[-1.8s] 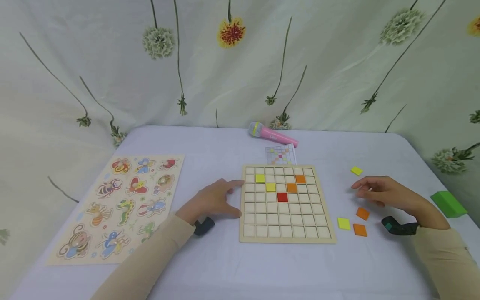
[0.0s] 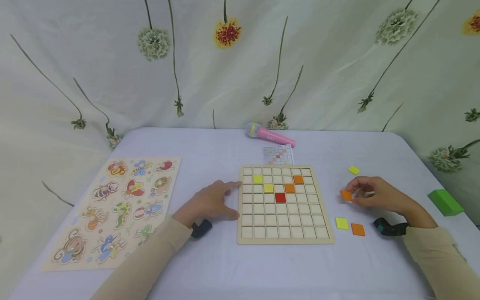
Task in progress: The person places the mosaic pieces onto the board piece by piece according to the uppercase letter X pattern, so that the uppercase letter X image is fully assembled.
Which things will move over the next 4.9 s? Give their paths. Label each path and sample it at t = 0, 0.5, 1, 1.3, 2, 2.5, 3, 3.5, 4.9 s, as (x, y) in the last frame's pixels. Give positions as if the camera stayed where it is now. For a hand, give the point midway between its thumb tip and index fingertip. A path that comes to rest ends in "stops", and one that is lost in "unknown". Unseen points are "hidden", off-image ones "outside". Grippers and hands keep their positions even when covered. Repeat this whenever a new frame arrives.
orange square tile: (346, 195) (333, 198) (314, 202) (304, 202) (281, 203) (273, 207) stops
right hand: (338, 198) (325, 199) (306, 203) (297, 203) (275, 205) (268, 208) (265, 209) (268, 207) (339, 168)

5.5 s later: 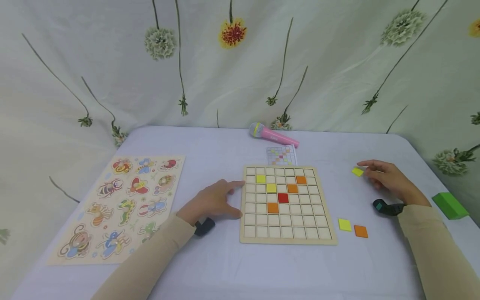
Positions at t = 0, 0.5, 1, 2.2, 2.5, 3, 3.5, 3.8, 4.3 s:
yellow square tile: (358, 172) (358, 172) (355, 175) (315, 189) (307, 195) (300, 204) (296, 208) stops
right hand: (351, 169) (350, 171) (347, 176) (306, 190) (299, 196) (292, 206) (287, 210) stops

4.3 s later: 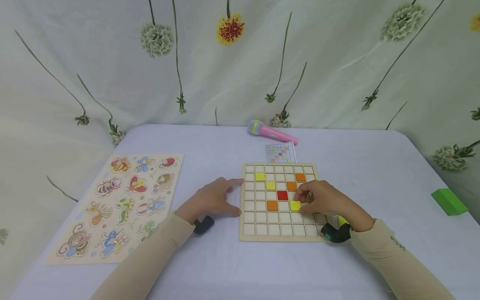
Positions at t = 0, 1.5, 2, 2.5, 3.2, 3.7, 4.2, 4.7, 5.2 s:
orange square tile: (361, 230) (361, 230) (360, 227) (347, 211) (306, 202) (285, 205) (270, 213) (262, 215) (261, 216)
right hand: (287, 208) (353, 224) (354, 229) (340, 212) (300, 203) (279, 205) (263, 214) (256, 217) (260, 215)

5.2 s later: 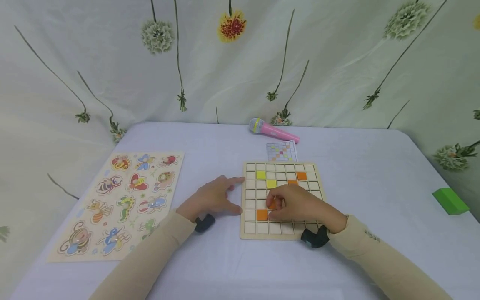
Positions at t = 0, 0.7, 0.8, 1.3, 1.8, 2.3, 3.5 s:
yellow square tile: (345, 220) (345, 220) (345, 220) (345, 220) (345, 220) (344, 215) (312, 215)
right hand: (261, 213) (295, 208) (301, 208) (332, 210) (335, 218) (336, 216) (303, 217)

